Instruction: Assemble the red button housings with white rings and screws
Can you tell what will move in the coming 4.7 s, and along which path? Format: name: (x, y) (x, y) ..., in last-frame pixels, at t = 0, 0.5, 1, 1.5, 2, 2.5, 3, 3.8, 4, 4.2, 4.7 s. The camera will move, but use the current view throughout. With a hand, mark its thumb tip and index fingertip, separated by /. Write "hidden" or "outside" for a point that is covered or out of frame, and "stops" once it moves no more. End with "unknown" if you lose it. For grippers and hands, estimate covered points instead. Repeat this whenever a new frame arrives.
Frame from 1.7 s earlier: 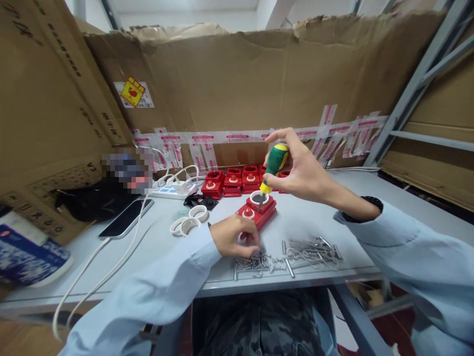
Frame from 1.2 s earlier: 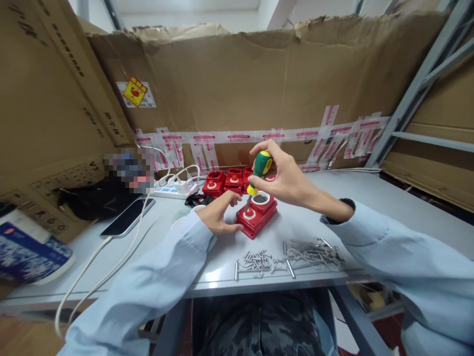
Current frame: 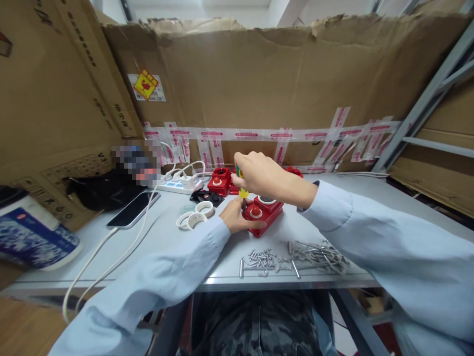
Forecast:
right hand: (236, 175)/(239, 170) (238, 183)/(236, 175) (241, 178)/(239, 177) (241, 182)/(238, 179) (238, 180)/(239, 174) (244, 180)/(235, 177) (242, 177)/(240, 172) (247, 182)/(239, 172) (244, 181)/(240, 171) stops

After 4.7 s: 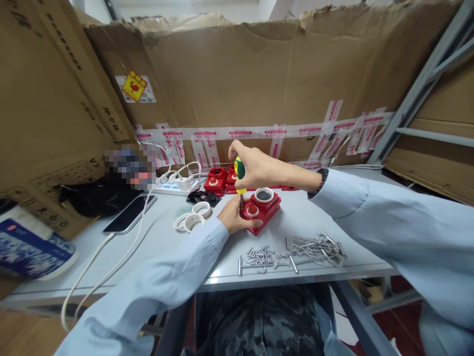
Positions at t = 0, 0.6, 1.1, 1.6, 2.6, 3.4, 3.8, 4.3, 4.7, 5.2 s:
green and yellow screwdriver: (240, 177) (245, 180) (249, 163) (302, 177) (303, 181) (283, 197) stops
left hand: (261, 223)/(252, 203) (246, 211)/(243, 204) (246, 209)/(240, 209) (247, 203)/(236, 213) (266, 245)/(265, 243) (253, 229)/(256, 200) (251, 230)/(253, 192) (260, 209)/(272, 194) (254, 204)/(272, 196) (265, 206)/(274, 197)
right hand: (237, 183)/(231, 163) (241, 180)/(235, 158) (241, 161)/(242, 140) (290, 161)/(293, 160) (295, 168)/(297, 165) (277, 219)/(263, 189) (275, 219)/(265, 195) (274, 211)/(269, 195) stops

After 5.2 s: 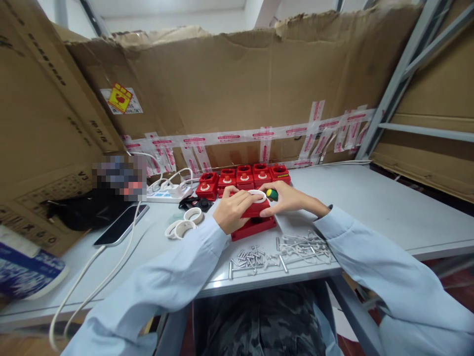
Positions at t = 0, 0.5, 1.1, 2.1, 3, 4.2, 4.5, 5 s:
green and yellow screwdriver: (272, 195) (244, 184) (247, 172) (256, 179) (264, 194) (276, 183) (272, 195) (283, 193)
red button housing cover: (252, 205) (221, 193) (196, 194) (189, 189) (229, 205) (251, 186) (247, 202) (266, 189)
white plastic ring: (257, 196) (225, 184) (194, 187) (192, 181) (233, 195) (260, 181) (253, 195) (252, 191)
left hand: (254, 207)/(262, 198) (221, 193)/(230, 179) (184, 196)/(195, 189) (179, 191)/(189, 184) (230, 206)/(230, 196) (217, 198)/(218, 189) (254, 209)/(257, 182) (257, 208)/(252, 180)
right hand: (262, 215)/(257, 198) (233, 203)/(233, 188) (234, 182)/(232, 170) (246, 189)/(243, 181) (246, 215)/(237, 185) (259, 196)/(259, 171) (256, 209)/(252, 173) (259, 216)/(258, 169)

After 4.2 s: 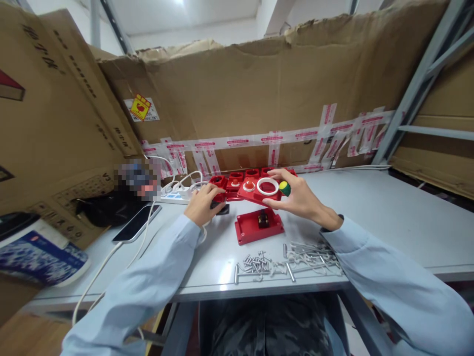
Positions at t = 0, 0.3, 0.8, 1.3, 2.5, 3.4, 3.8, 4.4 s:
green and yellow screwdriver: (284, 188) (280, 200) (291, 199) (290, 201) (279, 204) (280, 204) (289, 193) (289, 188)
red button housing cover: (258, 191) (254, 206) (273, 195) (273, 199) (261, 206) (260, 207) (271, 191) (274, 185)
white plastic ring: (267, 186) (260, 200) (259, 196) (260, 202) (252, 205) (251, 205) (223, 188) (189, 223)
left hand: (225, 201)/(226, 192) (261, 214)/(265, 187) (264, 213)/(259, 185) (263, 216)/(262, 187) (247, 197)/(249, 185) (252, 195)/(247, 214) (227, 196)/(221, 190) (195, 226)/(192, 211)
right hand: (266, 201)/(267, 175) (263, 214)/(259, 178) (265, 221)/(265, 174) (266, 221)/(266, 180) (264, 218)/(260, 186) (266, 210)/(258, 190) (269, 204)/(271, 173) (268, 201)/(275, 170)

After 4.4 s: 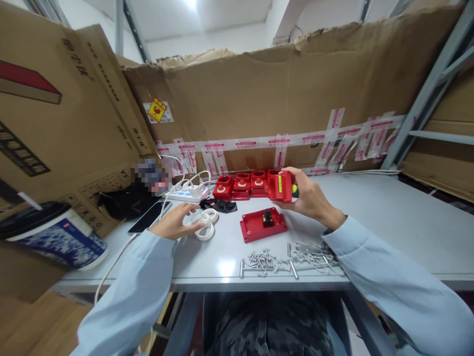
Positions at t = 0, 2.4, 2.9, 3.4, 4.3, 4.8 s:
green and yellow screwdriver: (295, 189) (290, 208) (289, 207) (290, 208) hidden hidden
red button housing cover: (280, 186) (262, 217) (262, 217) (262, 217) (259, 217) (258, 215)
white plastic ring: (198, 220) (201, 219) (201, 219) (199, 219) (196, 220) (186, 227)
right hand: (274, 201)/(281, 171) (286, 215)/(282, 205) (285, 216)/(282, 205) (289, 209)/(279, 200) (273, 235)/(263, 202) (274, 230)/(264, 207)

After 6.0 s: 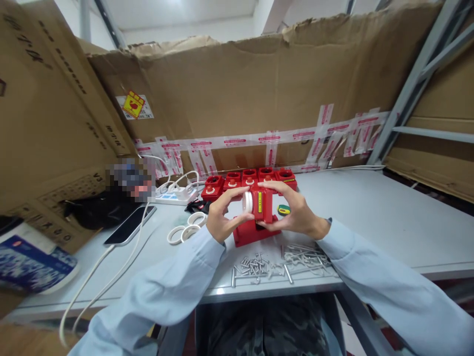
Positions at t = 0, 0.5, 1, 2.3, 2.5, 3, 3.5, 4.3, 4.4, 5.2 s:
left hand: (253, 215)/(248, 188) (256, 220)/(248, 190) (257, 221)/(249, 189) (250, 213)/(252, 189) (250, 211)/(249, 184) (253, 219)/(254, 195) (253, 216)/(250, 190) (236, 198)/(243, 192) (244, 208)/(245, 187) (249, 204)/(244, 202)
right hand: (263, 222)/(264, 185) (262, 226)/(263, 188) (261, 226)/(263, 188) (261, 223)/(264, 184) (261, 222)/(264, 183) (262, 228)/(265, 186) (262, 223)/(263, 184) (264, 214)/(260, 197) (264, 214)/(265, 191) (262, 216)/(259, 204)

